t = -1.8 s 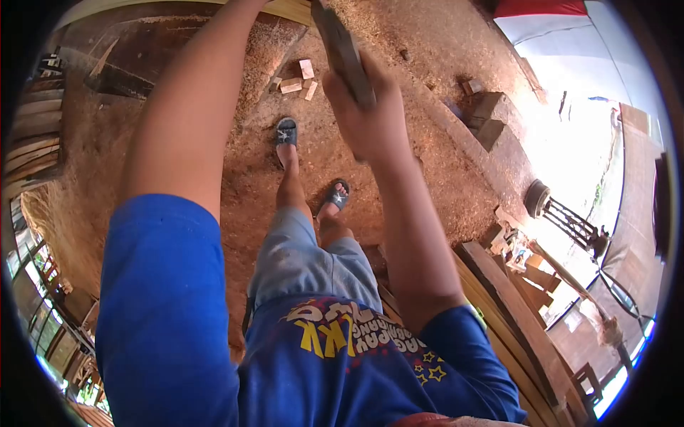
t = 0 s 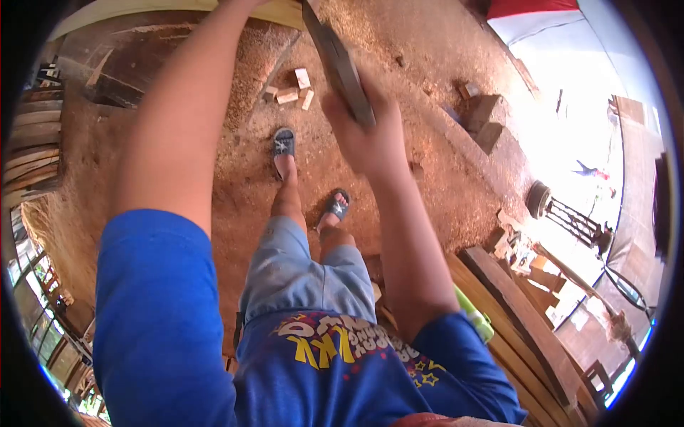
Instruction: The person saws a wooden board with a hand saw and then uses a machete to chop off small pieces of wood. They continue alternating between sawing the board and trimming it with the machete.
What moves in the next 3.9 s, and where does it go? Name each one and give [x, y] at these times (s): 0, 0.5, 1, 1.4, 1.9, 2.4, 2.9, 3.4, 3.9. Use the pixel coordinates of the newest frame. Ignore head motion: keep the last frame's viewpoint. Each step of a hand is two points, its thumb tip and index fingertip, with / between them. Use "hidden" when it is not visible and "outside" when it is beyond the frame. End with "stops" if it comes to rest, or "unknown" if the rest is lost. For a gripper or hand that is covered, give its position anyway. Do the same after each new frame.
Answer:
hand saw with wooden handle: [333, 56] [324, 43] [363, 168] [332, 92] [314, 25] [356, 139] [350, 131] [326, 46] [323, 65]
long curved pale wooden board: [160, 5] outside outside outside outside [172, 0] [164, 1] outside hidden
right hand: [344, 129]/[354, 95] [325, 85]/[331, 65] [376, 231]/[386, 195] [355, 163]/[367, 125] [317, 64]/[321, 36] [364, 192]/[369, 155] [369, 207]/[376, 165] [323, 85]/[338, 50] unknown

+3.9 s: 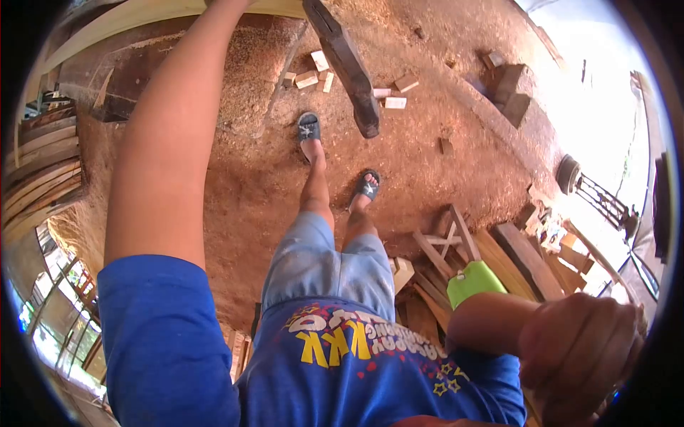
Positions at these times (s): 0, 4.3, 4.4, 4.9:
hand saw with wooden handle: [338, 51] hidden [337, 44] [370, 128]

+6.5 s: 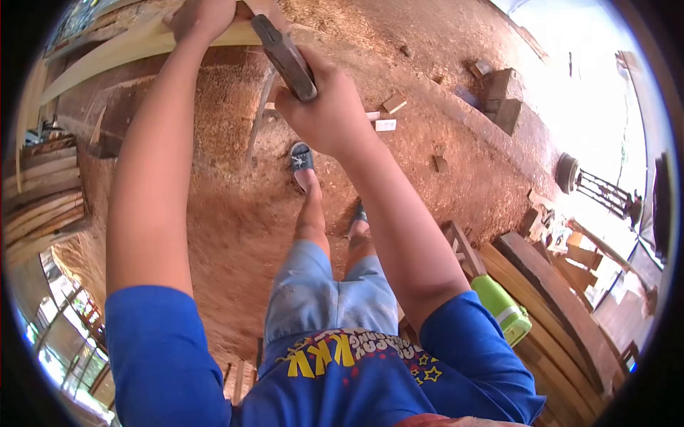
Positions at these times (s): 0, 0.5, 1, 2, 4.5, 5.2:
hand saw with wooden handle: [276, 45] [334, 129] [341, 137] [366, 173] [368, 168] [287, 57]
right hand: [296, 105]/[301, 66] [363, 193]/[364, 152] [361, 205]/[369, 161] [396, 269]/[410, 227] [402, 246]/[409, 214] [291, 110]/[310, 77]

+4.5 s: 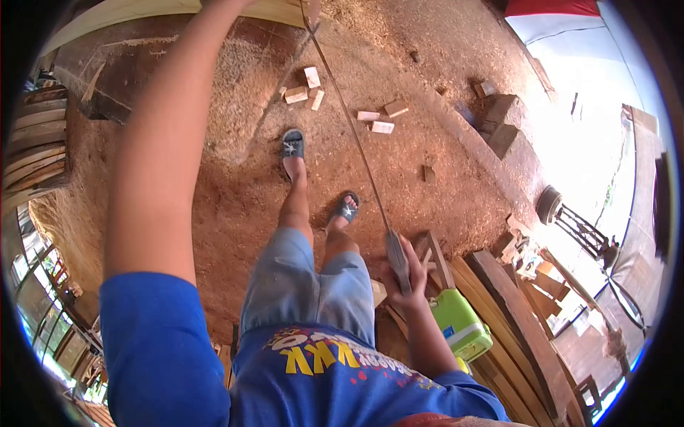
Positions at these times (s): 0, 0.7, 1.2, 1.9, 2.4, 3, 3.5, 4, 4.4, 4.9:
hand saw with wooden handle: [370, 176] [326, 56] [383, 192] [378, 192] [313, 21] [349, 113] [357, 130] [313, 28] [307, 17] [299, 31]
long curved pale wooden board: [160, 7] [150, 6] [151, 14] [154, 7] [152, 2] [154, 10] [154, 6] outside outside outside
right hand: [390, 257]/[402, 229] [320, 115]/[343, 82] [400, 287]/[421, 254] [392, 291]/[412, 258] [307, 76]/[324, 49] [353, 174]/[365, 138] [358, 203]/[377, 162] [311, 84]/[324, 51] [312, 84]/[332, 46] [317, 93]/[334, 46]

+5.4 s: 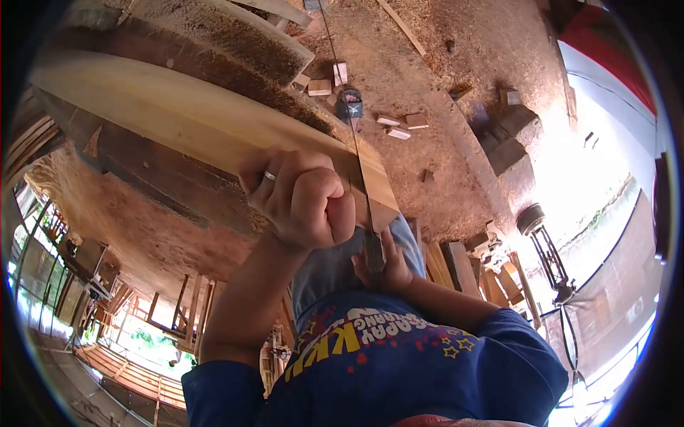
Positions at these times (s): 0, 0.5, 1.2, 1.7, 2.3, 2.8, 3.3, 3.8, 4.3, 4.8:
hand saw with wooden handle: [359, 165] [353, 157] [226, 131] [246, 118] [378, 268] [381, 287] [381, 295] [380, 272] [379, 245] [382, 283]
long curved pale wooden board: [192, 120] [205, 125] [186, 119] [212, 99] [152, 198] [157, 186] [154, 187] [157, 187] [165, 193] [164, 202]
left hand: [327, 181]/[329, 188] [323, 185]/[326, 194] [330, 197]/[326, 182] [341, 180]/[341, 180] [341, 168]/[338, 155] [341, 150]/[341, 116] [340, 151]/[342, 118] [339, 148]/[341, 113] [344, 153]/[347, 114] [349, 166]/[345, 128]
right hand: [357, 263]/[382, 220] [355, 247]/[368, 215] [357, 242]/[365, 204] [359, 243]/[367, 204] [364, 304]/[391, 268] [373, 322]/[386, 306] [375, 335]/[388, 320] [373, 297]/[382, 276] [374, 276]/[384, 250] [384, 332]/[395, 316]

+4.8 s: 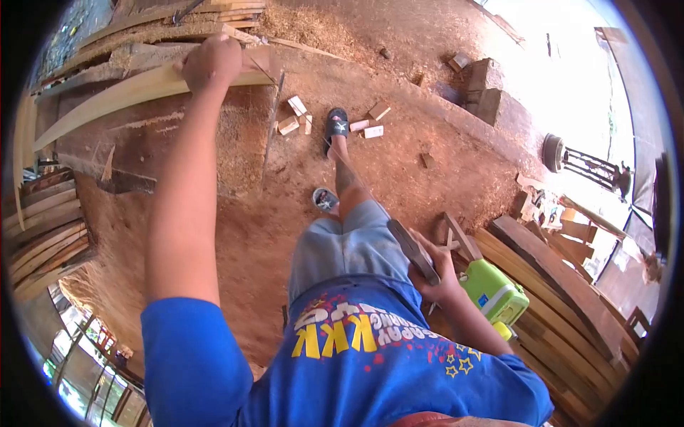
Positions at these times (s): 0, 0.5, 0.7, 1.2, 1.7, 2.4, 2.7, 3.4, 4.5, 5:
hand saw with wooden handle: [363, 187] [284, 92] [293, 103] [348, 165] [369, 188] [364, 181] [293, 95] [295, 106] [343, 160] [320, 83]
long curved pale wooden board: [139, 89] [131, 90] [133, 88] [142, 81] [134, 87] [149, 83] [150, 80] [149, 81] [143, 81] [137, 67]
left hand: [225, 43]/[228, 42] [241, 34]/[239, 45] [249, 32]/[246, 41] [252, 38]/[253, 42] [255, 41]/[256, 48] [257, 49]/[256, 53] [249, 34]/[238, 40] [256, 37]/[247, 44] [254, 40]/[253, 45] [253, 22]/[250, 31]
right hand: [416, 269]/[411, 230] [315, 149]/[317, 134] [324, 155]/[321, 128] [395, 239]/[386, 198] [417, 263]/[409, 228] [415, 253]/[406, 215] [322, 135]/[314, 105] [321, 151]/[318, 114] [388, 220]/[378, 181] [373, 165]/[377, 161]

